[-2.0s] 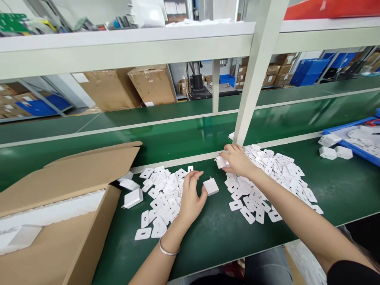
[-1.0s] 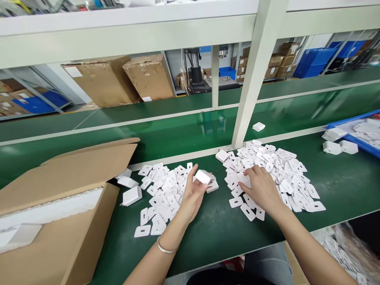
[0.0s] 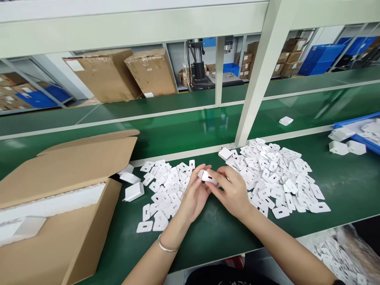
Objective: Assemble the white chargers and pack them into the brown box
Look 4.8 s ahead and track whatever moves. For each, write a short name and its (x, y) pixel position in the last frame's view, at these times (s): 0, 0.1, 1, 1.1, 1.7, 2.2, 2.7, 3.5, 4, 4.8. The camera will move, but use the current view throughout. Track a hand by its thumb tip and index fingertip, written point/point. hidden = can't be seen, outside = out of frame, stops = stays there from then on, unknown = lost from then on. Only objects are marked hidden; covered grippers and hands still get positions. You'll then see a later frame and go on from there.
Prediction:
white charger: (207, 177) (205, 177) (217, 177) (218, 177) (216, 181) (217, 179) (222, 181) (215, 180) stops
white charger: (225, 154) (225, 154) (225, 154) (225, 154) (225, 154) (225, 154) (225, 154) (226, 155) (220, 156) (205, 180)
white slotted cover plate: (209, 177) (207, 178) (212, 185) (213, 187) (210, 187) (212, 184) (217, 194) hidden hidden hidden
left hand: (203, 176)/(205, 166) (205, 176)/(206, 168) (206, 185)/(208, 178) (208, 186)/(209, 179) (203, 181)/(206, 181) (210, 185)/(215, 177) (210, 195)/(218, 179) (212, 184)/(214, 175) (209, 183)/(204, 168) (207, 183)/(206, 173)
right hand: (210, 179)/(207, 172) (210, 180)/(204, 172) (213, 186)/(217, 173) (214, 183)/(215, 172) (213, 180)/(212, 179) (214, 180)/(213, 176) (216, 191)/(214, 175) (227, 159)/(227, 154) (218, 163)/(221, 151) (235, 179)/(228, 179)

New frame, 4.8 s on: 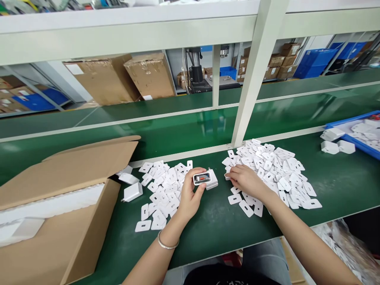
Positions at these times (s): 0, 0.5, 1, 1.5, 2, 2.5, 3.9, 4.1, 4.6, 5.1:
white charger: (201, 178) (203, 179) (201, 177) (204, 176) (206, 178) (207, 179) (208, 174) stops
white charger: (11, 170) (11, 170) (11, 170) (11, 170) (11, 170) (11, 170) (11, 170) (11, 170) (11, 170) (200, 135)
white slotted cover plate: (228, 176) (211, 173) (201, 179) (204, 183) (205, 185) (206, 185) hidden hidden hidden hidden
left hand: (204, 181)/(202, 172) (196, 183)/(203, 174) (197, 181)/(201, 173) (199, 183)/(205, 170) (200, 183)/(209, 175) (200, 183)/(210, 176) (207, 181)/(210, 171) (204, 178)/(205, 168) (209, 183)/(213, 172) (210, 183)/(213, 170)
right hand: (231, 177)/(224, 178) (209, 173)/(206, 171) (201, 179)/(203, 167) (203, 180)/(204, 172) (203, 183)/(208, 175) (204, 181)/(206, 179) (222, 165)/(209, 162) (223, 160)/(215, 163) (222, 152)/(218, 156) (201, 141)/(201, 131)

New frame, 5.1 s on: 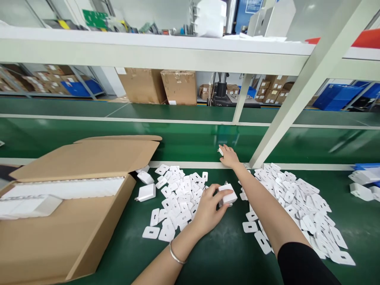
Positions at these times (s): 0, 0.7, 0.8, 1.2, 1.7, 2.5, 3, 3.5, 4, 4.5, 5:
white charger: (221, 151) (238, 214) (241, 219) (227, 202) (226, 197) (230, 213) (232, 208) (236, 208) (247, 205) (246, 204) (234, 194)
white slotted cover plate: hidden hidden hidden (247, 196) (245, 192) (229, 206) (230, 216) hidden hidden hidden hidden
left hand: (225, 204)/(232, 191) (226, 204)/(227, 190) (227, 208)/(231, 196) (222, 201)/(221, 191) (221, 200)/(218, 191) (227, 212)/(231, 198) (225, 218)/(233, 199) (227, 214)/(237, 205) (233, 215)/(240, 201) (229, 210)/(239, 202) (225, 198)/(228, 184)
right hand: (219, 156)/(220, 146) (220, 209)/(227, 190) (229, 216)/(230, 195) (248, 199)/(242, 194) (246, 193)/(245, 195) (233, 204)/(230, 201) (233, 213)/(228, 194) (227, 217)/(228, 197) (235, 213)/(231, 195) (237, 208)/(230, 190) (246, 186)/(235, 182)

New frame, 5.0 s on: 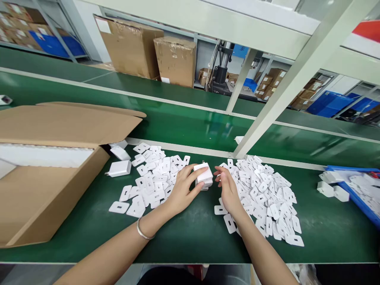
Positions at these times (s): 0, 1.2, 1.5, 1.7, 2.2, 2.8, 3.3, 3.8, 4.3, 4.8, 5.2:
white charger: hidden (218, 178) (155, 158) (70, 155) hidden hidden hidden hidden hidden hidden hidden
white charger: (208, 182) (213, 178) (141, 161) (49, 159) hidden hidden hidden hidden hidden hidden hidden
white charger: (203, 173) (209, 179) (141, 162) (45, 160) hidden hidden hidden hidden hidden hidden hidden
stack of white chargers: (206, 185) (220, 178) (153, 157) (73, 153) (24, 172) (28, 185) (41, 178) (34, 164) (33, 162) (32, 169) (32, 169)
left hand: (201, 181)/(206, 168) (209, 185)/(213, 169) (157, 170)/(156, 149) (65, 170)/(54, 148) (10, 188)/(10, 175) (31, 203)/(17, 178) (51, 186)/(30, 165) (45, 168)/(14, 162) (46, 162)/(9, 161) (75, 183)/(63, 190) (62, 199)/(54, 206)
right hand: (223, 171)/(215, 168) (211, 178)/(223, 157) (153, 161)/(172, 130) (61, 150)/(81, 124) (10, 191)/(23, 165) (20, 207)/(35, 168) (86, 237)/(67, 235) (110, 255)/(96, 260) (112, 254)/(104, 257) (110, 252)/(106, 254) (104, 250)/(100, 256)

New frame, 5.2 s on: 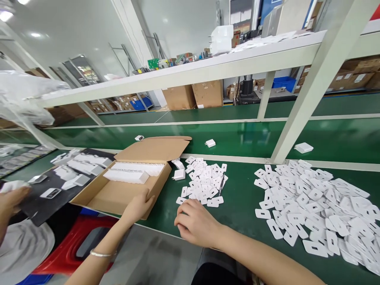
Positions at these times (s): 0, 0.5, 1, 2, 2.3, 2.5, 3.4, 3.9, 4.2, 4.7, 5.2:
white charger: (210, 143) (210, 143) (244, 142) (247, 180) (247, 183) stops
white charger: hidden hidden hidden (177, 162) (177, 162) (177, 162) (177, 162) (184, 148) hidden hidden hidden
brown cardboard box with lid: (132, 176) (132, 176) (132, 176) (132, 176) (132, 176) (132, 176) (126, 173) stops
left hand: (153, 194)/(150, 197) (159, 189)/(152, 190) (238, 150)/(234, 141) (246, 186)/(246, 175) (240, 178)/(236, 163) (200, 155)/(197, 146) (176, 149)/(177, 141) (171, 147)/(170, 141) (172, 148)/(172, 142) (178, 151)/(179, 150) (179, 148)/(182, 145)
right hand: (178, 222)/(176, 226) (255, 184)/(251, 180) (259, 188)/(254, 186) (263, 184)/(260, 182) (263, 184)/(259, 181) (261, 184)/(258, 180) (182, 167)/(184, 161) (185, 152)/(186, 151) (175, 160)/(176, 157) (185, 162)/(180, 159) (245, 166)/(241, 164)

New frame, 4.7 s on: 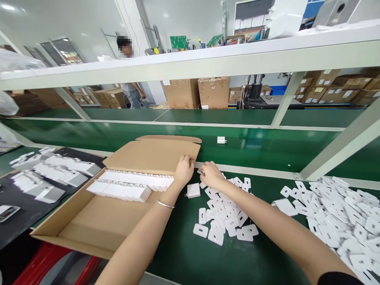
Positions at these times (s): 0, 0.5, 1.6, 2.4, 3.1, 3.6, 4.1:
white charger: (221, 140) (221, 140) (263, 156) (297, 218) (297, 222) (304, 220) (311, 228)
white slotted cover plate: hidden hidden hidden (313, 206) (314, 216) (302, 220) (304, 231)
brown cardboard box with lid: (122, 190) (124, 192) (153, 191) stops
left hand: (192, 161)/(193, 159) (195, 157)/(199, 153) (263, 160)/(262, 152) (293, 222)/(292, 205) (296, 231)/(295, 208) (298, 224)/(294, 207) (302, 231)/(307, 224)
right hand: (202, 175)/(195, 171) (287, 188)/(278, 183) (307, 209)/(294, 194) (310, 209)/(306, 198) (322, 213)/(315, 215) (312, 222)/(314, 230) (311, 233)/(296, 218)

